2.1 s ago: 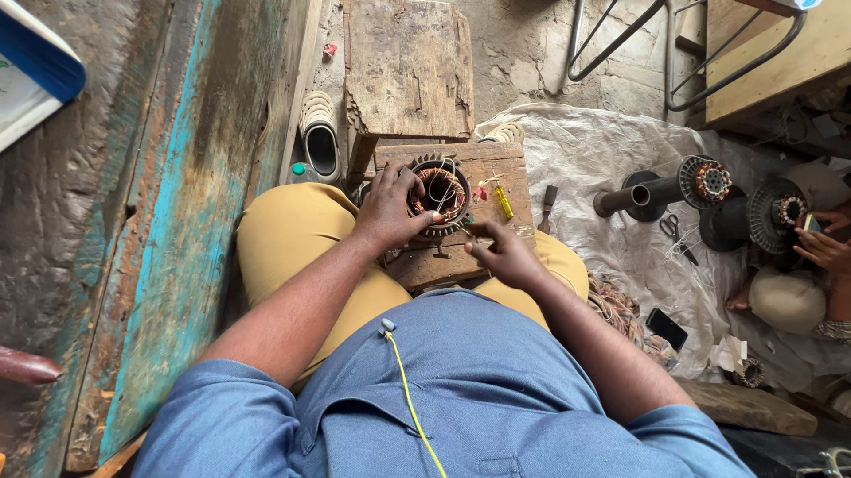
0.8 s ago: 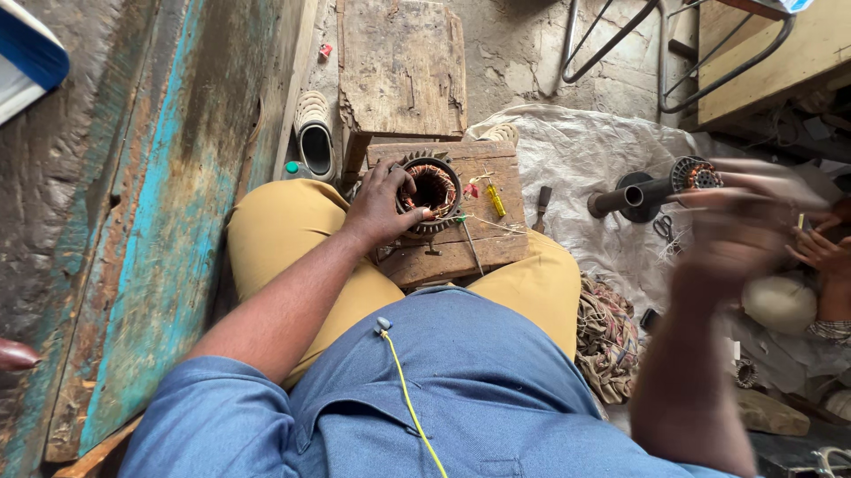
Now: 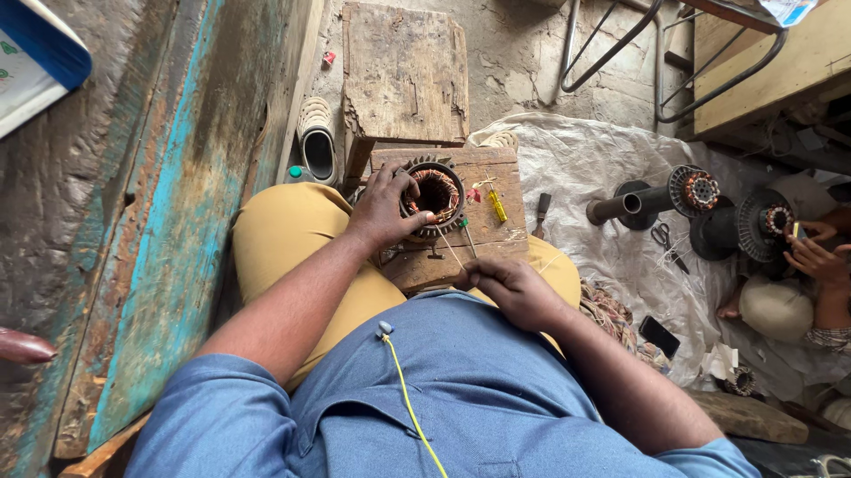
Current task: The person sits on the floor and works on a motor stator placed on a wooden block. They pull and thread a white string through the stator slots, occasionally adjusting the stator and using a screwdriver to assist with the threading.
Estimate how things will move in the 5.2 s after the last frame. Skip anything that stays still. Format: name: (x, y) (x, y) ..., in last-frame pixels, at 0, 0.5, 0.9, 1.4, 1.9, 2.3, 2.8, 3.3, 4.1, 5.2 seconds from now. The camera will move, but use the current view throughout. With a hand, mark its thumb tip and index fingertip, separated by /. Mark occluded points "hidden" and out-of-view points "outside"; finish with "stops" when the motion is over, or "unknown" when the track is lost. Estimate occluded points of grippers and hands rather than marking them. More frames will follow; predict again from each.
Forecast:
motor stator with copper windings: (431, 197) (434, 199) (442, 199) (448, 194) (447, 191) (445, 184) (442, 181) (454, 184) (460, 192) (517, 228)
white string: (452, 251) (453, 253) (454, 246) (456, 233) (534, 241) (521, 244) (518, 244) (521, 247) (528, 248) (438, 246)
left hand: (430, 221)/(411, 196) (427, 224)/(423, 214) (433, 246)/(429, 214) (431, 244)/(436, 204) (435, 237)/(430, 206) (428, 233)/(429, 206) (428, 236)/(434, 206) (436, 229)/(437, 206) (443, 244)/(425, 157) (440, 266)/(419, 251)
right hand: (475, 279)/(462, 278) (472, 278)/(462, 275) (466, 258)/(456, 258) (475, 255)/(466, 249) (464, 222)/(455, 233) (443, 226)/(435, 236) (451, 225)/(441, 235) (456, 224)/(445, 231) (472, 226)/(456, 230) (455, 254)/(445, 257)

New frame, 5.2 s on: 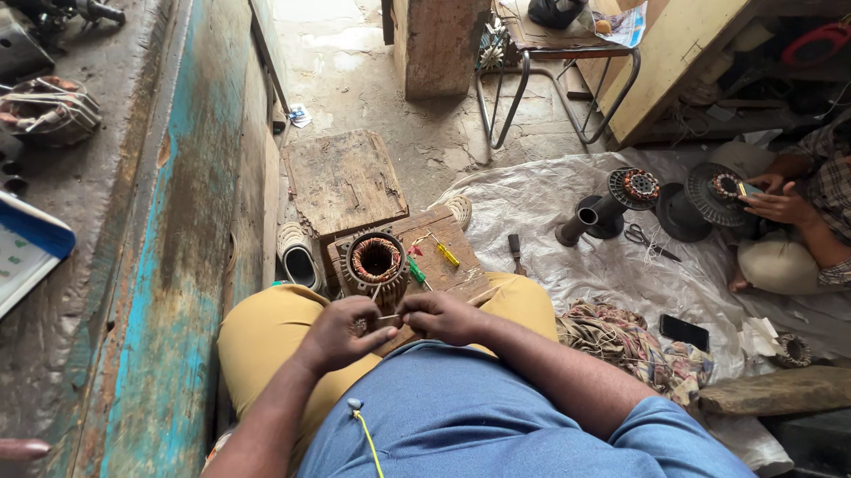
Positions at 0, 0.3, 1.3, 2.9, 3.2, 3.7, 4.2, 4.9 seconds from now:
white string: (388, 317) (363, 310) (389, 319) (430, 359) (355, 369) (279, 360) (346, 287) (352, 322)
left hand: (392, 333)/(373, 328) (318, 335)/(307, 334) (218, 386)/(179, 419) (265, 374)/(266, 376) (247, 364)/(249, 365) (398, 331)/(411, 309) (243, 272)/(244, 283) (249, 270)/(247, 259)
right hand: (407, 318)/(402, 324) (460, 294)/(450, 296) (593, 239)/(587, 233) unknown

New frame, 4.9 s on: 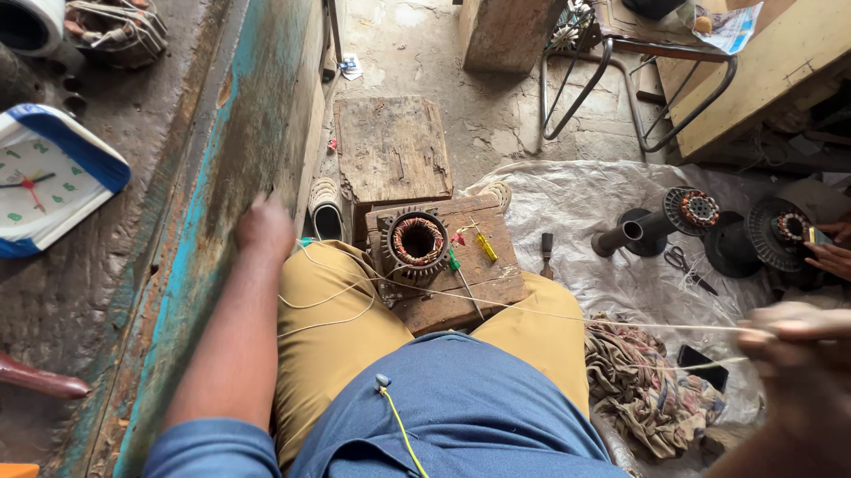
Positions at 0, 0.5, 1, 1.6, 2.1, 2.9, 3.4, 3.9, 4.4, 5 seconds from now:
white string: (386, 281) (321, 294) (355, 277) (314, 283) (350, 277) (331, 289) (325, 287) (326, 288) (331, 280) (332, 284)
thin copper wire needle: hidden hidden hidden hidden hidden (453, 324) (456, 325) (459, 324) (449, 318) (470, 310)
left hand: (286, 210)/(285, 198) (464, 329)/(476, 309) (291, 232)/(282, 213) (428, 309)/(431, 304) (294, 250)/(287, 247) (455, 359)/(471, 333) (426, 339)/(423, 335) (421, 336)/(419, 332) (397, 324)/(392, 321) (403, 337)/(401, 333)
right hand: (761, 348)/(765, 332) (492, 331)/(485, 320) (645, 310)/(642, 295) (537, 327)/(533, 315) (639, 320)/(633, 301) (461, 344)/(459, 329) (489, 330)/(485, 318) (500, 322)/(505, 316) (498, 316)/(503, 308) (550, 286)/(551, 286)

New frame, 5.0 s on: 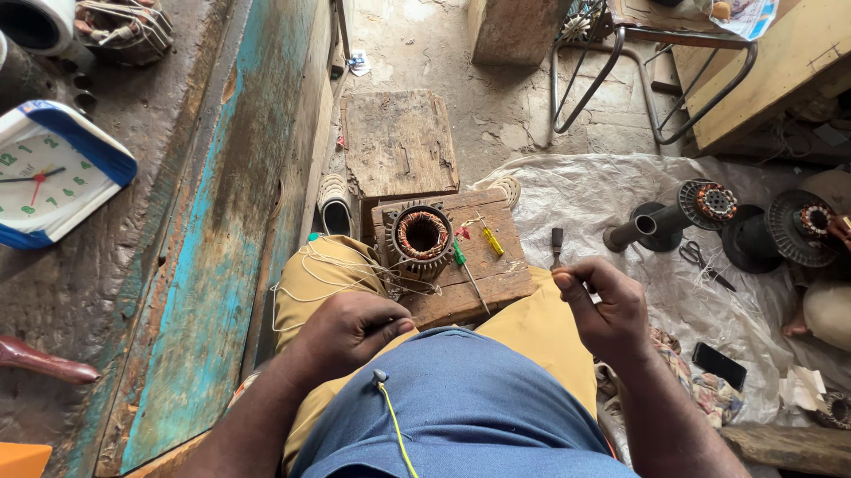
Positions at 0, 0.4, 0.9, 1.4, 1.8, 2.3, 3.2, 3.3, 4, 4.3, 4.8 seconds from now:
white string: (339, 275) (341, 274) (343, 271) (321, 285) (300, 291) (298, 302) (295, 301) (297, 299) (315, 287) (308, 283) (341, 270)
thin copper wire needle: (479, 303) (474, 302) (470, 299) (506, 303) (469, 313) (454, 326) (462, 318) (465, 316) (417, 299) (407, 227) (439, 295)
left hand: (410, 329)/(408, 325) (396, 321)/(393, 314) (388, 323)/(383, 313) (418, 327)/(421, 324) (431, 332)/(442, 290) (440, 339)/(446, 332) (441, 345)/(449, 341) (439, 342)/(446, 340) (412, 309)/(419, 309) (428, 280)/(437, 275) (421, 285)/(430, 281)
right hand: (561, 279)/(563, 279) (559, 292)/(557, 287) (563, 294)/(558, 290) (586, 294)/(577, 296) (496, 311)/(503, 306) (467, 328)/(468, 319) (485, 317)/(486, 311) (489, 313)/(490, 308) (533, 271)/(540, 243) (453, 315)/(453, 291) (450, 306)/(457, 297)

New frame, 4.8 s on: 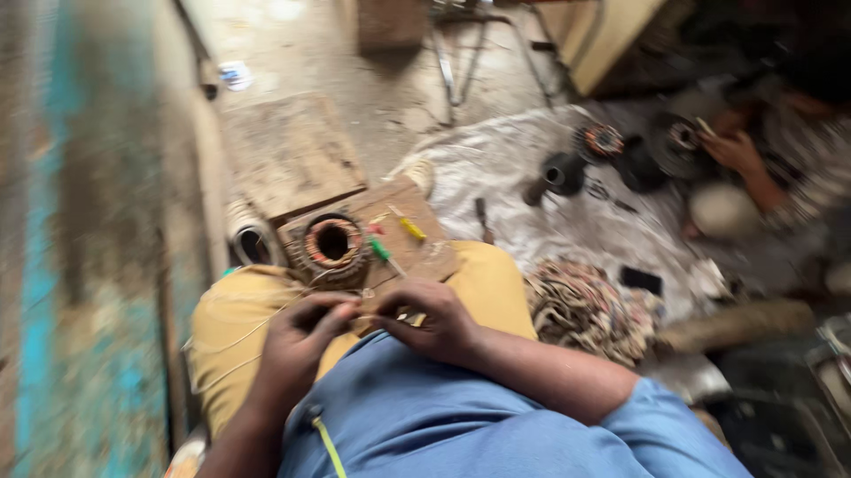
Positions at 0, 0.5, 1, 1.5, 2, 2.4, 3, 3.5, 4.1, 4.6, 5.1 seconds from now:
white string: (253, 325) (316, 296) (292, 306) (292, 317) (260, 302) (245, 304) (246, 308) (237, 315) (235, 315) (232, 320) (230, 330)
thin copper wire needle: (366, 315) (373, 293) (364, 311) (364, 321) (383, 294) (391, 271) (375, 292) (384, 304) (393, 310) (389, 313) (425, 291)
left hand: (344, 311)/(354, 303) (261, 314)/(272, 316) (236, 317)/(257, 323) (249, 302)/(259, 302) (304, 329)/(307, 328) (330, 324)/(327, 315) (360, 317)/(356, 310) (372, 318)/(369, 310) (384, 320)/(376, 312) (371, 318)/(364, 312) (353, 300)/(340, 270)
right hand: (379, 322)/(382, 311) (389, 322)/(390, 312) (399, 317)/(398, 311) (403, 318)/(401, 312) (431, 279)/(427, 276) (439, 259)/(435, 254) (405, 298)/(402, 270) (403, 301)/(408, 294) (400, 306)/(407, 299) (400, 306)/(409, 299) (421, 288)/(423, 280)

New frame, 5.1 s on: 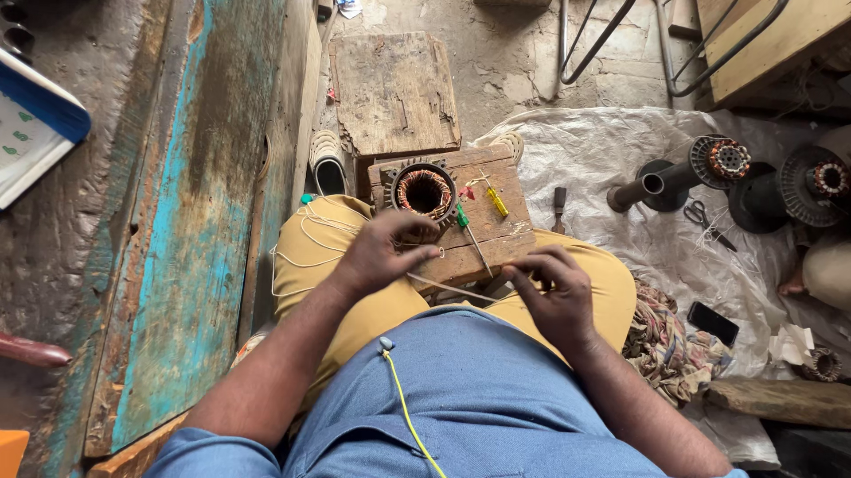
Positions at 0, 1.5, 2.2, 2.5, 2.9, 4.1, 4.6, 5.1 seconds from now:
motor stator with copper windings: (423, 197) (433, 204) (452, 225) (451, 225) (454, 219) (453, 221) (451, 218) (442, 226)
white string: (319, 248) (328, 243) (331, 247) (335, 239) (338, 237) (337, 236) (337, 239) (328, 252)
thin copper wire needle: (512, 276) (518, 263) (503, 256) (495, 248) (496, 243) (476, 242) hidden hidden
left hand: (438, 260)/(435, 225) (419, 256)/(419, 162) (452, 286)/(444, 208) (450, 290)/(441, 216) (458, 290)/(436, 215) (457, 287)/(435, 219) (455, 285)/(432, 210) (448, 282)/(445, 210)
right hand: (510, 271)/(514, 265) (532, 259)/(533, 257) (520, 263)/(525, 258) (507, 255)/(510, 248) (509, 250)/(512, 243) (489, 257)/(482, 241) (485, 256)/(477, 241) (467, 253)/(455, 243)

